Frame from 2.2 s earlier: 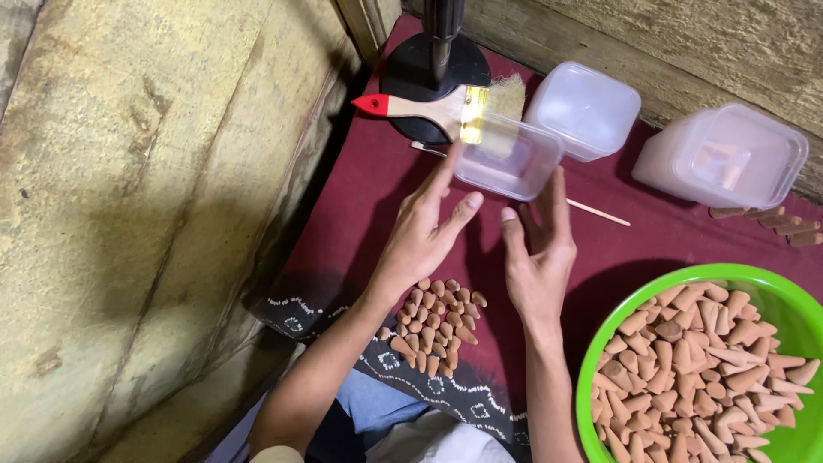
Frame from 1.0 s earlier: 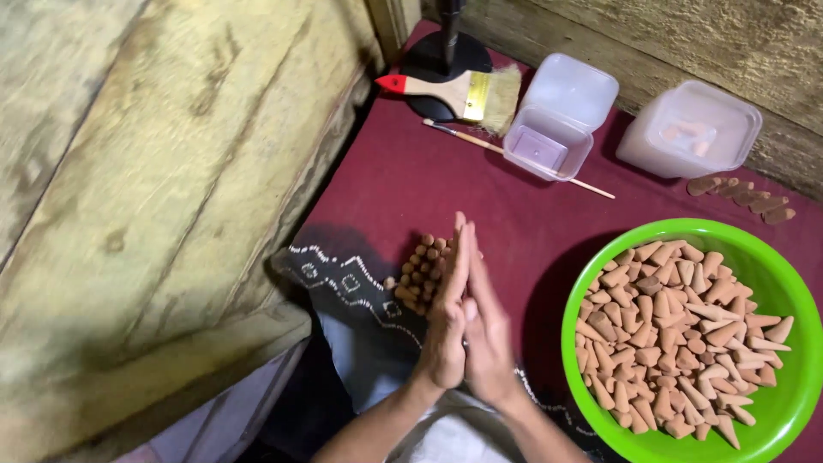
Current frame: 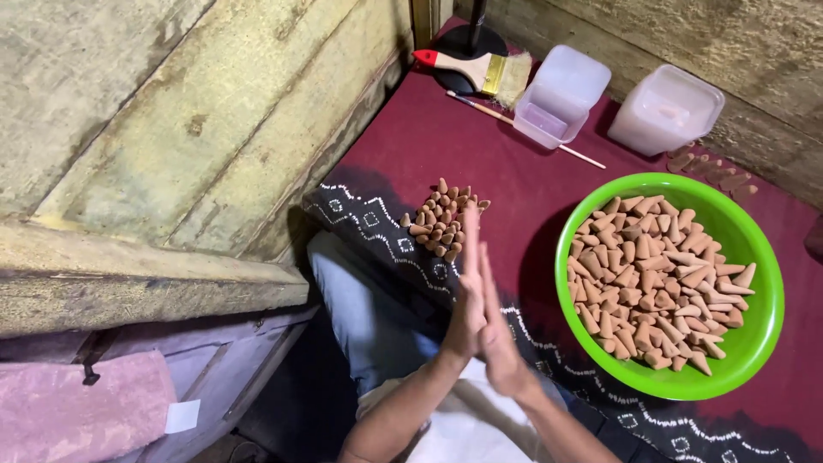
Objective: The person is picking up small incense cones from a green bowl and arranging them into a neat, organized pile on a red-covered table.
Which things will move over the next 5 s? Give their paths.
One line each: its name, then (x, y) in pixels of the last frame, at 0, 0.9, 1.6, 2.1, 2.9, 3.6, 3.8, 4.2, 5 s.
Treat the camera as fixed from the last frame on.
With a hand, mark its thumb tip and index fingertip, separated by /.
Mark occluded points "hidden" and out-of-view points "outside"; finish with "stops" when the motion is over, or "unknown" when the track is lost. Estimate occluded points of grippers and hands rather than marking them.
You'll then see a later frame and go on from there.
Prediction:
green bowl of incense cones: (669, 286) (658, 280) (591, 250) (589, 258) stops
left hand: (477, 294)/(473, 223) (575, 289)/(549, 240) (530, 276)/(483, 224) (546, 240)/(548, 215) (560, 237)/(561, 219) (581, 206)/(591, 202) (588, 208)/(590, 203) (593, 210)/(589, 211) (568, 249)/(575, 223)
right hand: (497, 310)/(501, 240) (766, 328)/(788, 311) (690, 283)/(706, 267) (617, 260)/(632, 240) (624, 242)/(626, 234) (640, 239)/(641, 229) (639, 237)/(639, 227) (639, 238)/(638, 229) (608, 234)/(610, 226)

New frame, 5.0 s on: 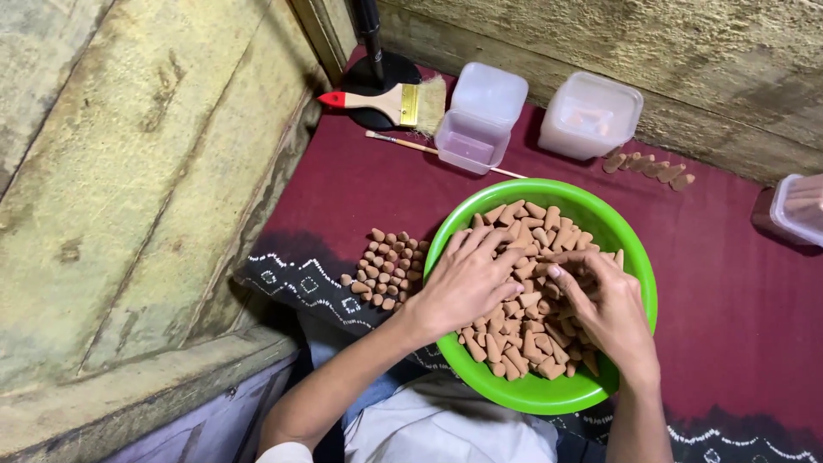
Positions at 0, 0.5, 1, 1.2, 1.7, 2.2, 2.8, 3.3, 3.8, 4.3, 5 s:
brown incense cone: hidden hidden hidden hidden hidden (503, 281) (466, 262) (380, 286) (313, 279) (326, 270) (336, 269)
brown incense cone: hidden hidden hidden hidden hidden hidden hidden hidden (384, 264) (354, 267) (351, 264)
left hand: (515, 288)/(517, 259) (502, 296)/(504, 292) (506, 295)/(508, 273) (506, 294)/(504, 279) (518, 308)/(515, 263) (498, 291)/(493, 281) (466, 272)/(462, 261) (376, 291)/(370, 283) (311, 282)/(314, 274) (323, 268)/(330, 264) (332, 272)/(340, 259)
right hand: (550, 270)/(551, 259) (526, 299)/(521, 288) (532, 327)/(515, 297) (542, 320)/(536, 305) (545, 289)/(542, 265) (553, 277)/(552, 251) (560, 287)/(540, 270) (538, 291)/(533, 267) (391, 275)/(384, 264) (360, 258)/(359, 254) (361, 261)/(360, 256)

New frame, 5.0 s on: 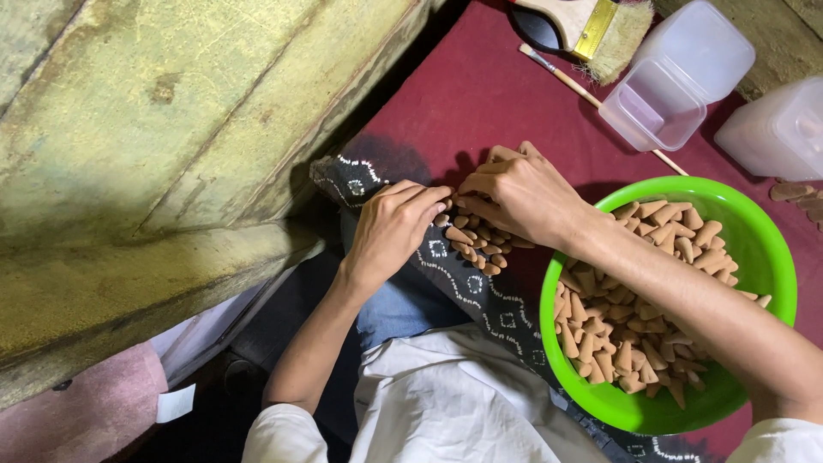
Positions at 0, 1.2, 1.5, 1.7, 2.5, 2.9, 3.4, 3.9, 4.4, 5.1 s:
slim tan incense cone: hidden hidden hidden hidden hidden hidden hidden (682, 319) (616, 304) (432, 200)
left hand: (440, 205)/(452, 193) (444, 226)/(442, 214) (443, 228)/(440, 213) (441, 235)/(437, 208) (610, 291)/(634, 269) (601, 288)/(618, 260) (633, 298)/(665, 272) (677, 328)/(672, 307) (615, 318)/(619, 273) (433, 205)/(433, 195)
right hand: (475, 204)/(473, 196) (497, 217)/(493, 221) (478, 227)/(480, 217) (521, 230)/(513, 213) (674, 317)/(674, 275) (667, 311)/(669, 288) (679, 331)/(674, 298) (710, 345)/(711, 319) (691, 348)/(689, 329) (534, 208)/(527, 199)

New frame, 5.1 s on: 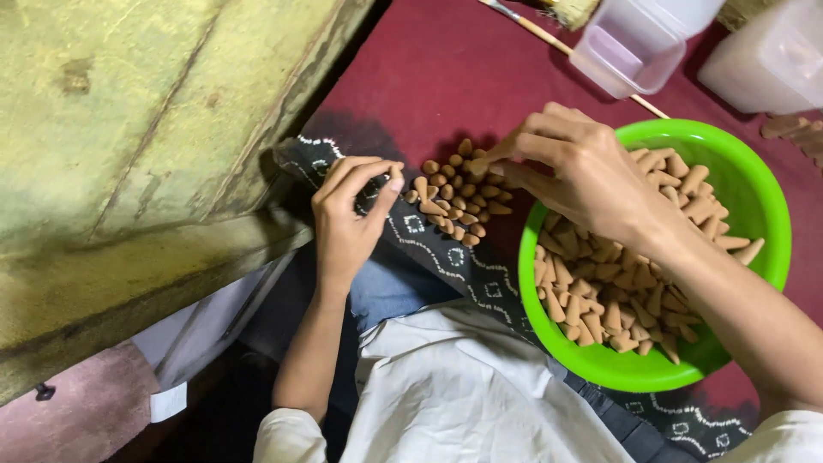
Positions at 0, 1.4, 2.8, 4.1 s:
brown incense cone: (484, 162) (444, 132) (438, 167) (447, 140)
left hand: (398, 176)/(397, 167) (387, 176)/(389, 171) (399, 196)/(396, 178) (400, 192)/(399, 171)
right hand: (506, 170)/(497, 161) (436, 219)/(445, 192) (497, 168)/(493, 176) (479, 142)/(445, 125)

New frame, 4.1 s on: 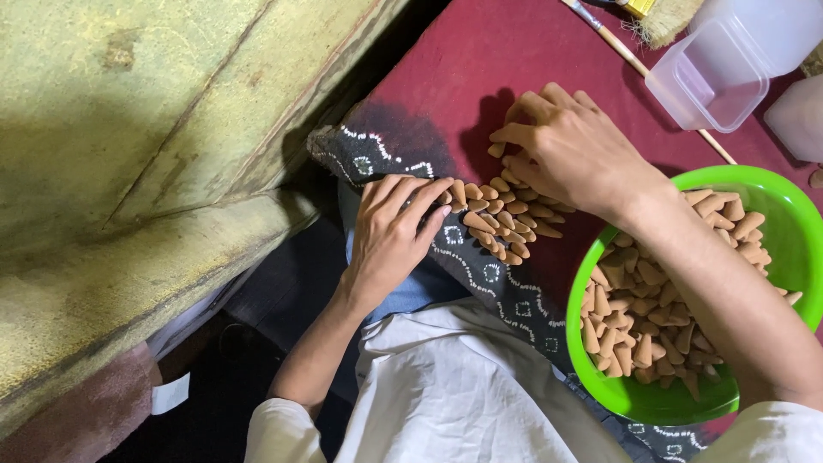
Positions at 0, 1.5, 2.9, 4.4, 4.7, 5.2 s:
brown incense cone: (496, 149) (473, 172) (524, 138) hidden hidden hidden
left hand: (447, 205)/(450, 182) (467, 186)/(462, 179) (463, 190)/(459, 178) (461, 214)/(459, 195) (454, 213)/(453, 196) (446, 208)/(447, 195)
right hand: (532, 158)/(497, 133) (494, 194)/(485, 171) (557, 140)/(531, 119) (544, 208)/(523, 210) (504, 214)/(502, 205) (514, 215)/(504, 206)

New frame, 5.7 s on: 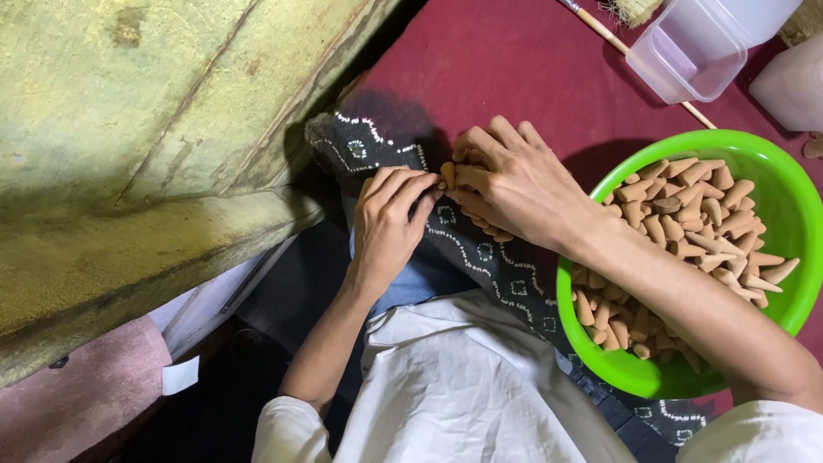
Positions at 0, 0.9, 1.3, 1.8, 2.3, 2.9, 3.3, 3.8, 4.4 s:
brown incense cone: (467, 200) (467, 200) (461, 216) (459, 207) (453, 207) (527, 134) (498, 136) (507, 142) (508, 137)
left hand: (438, 192)/(438, 179) (442, 188)/(442, 176) (441, 189)/(442, 178) (440, 190)/(436, 167) (434, 191)/(434, 180) (441, 190)/(436, 170) (454, 192)/(442, 160) stops
right hand: (486, 197)/(475, 183) (504, 229)/(542, 224) (484, 216)/(483, 198) (478, 223)/(489, 199) (476, 208)/(478, 199) (538, 156)/(532, 127) (516, 149)/(510, 124) (524, 167)/(516, 132) (537, 155)/(519, 111)

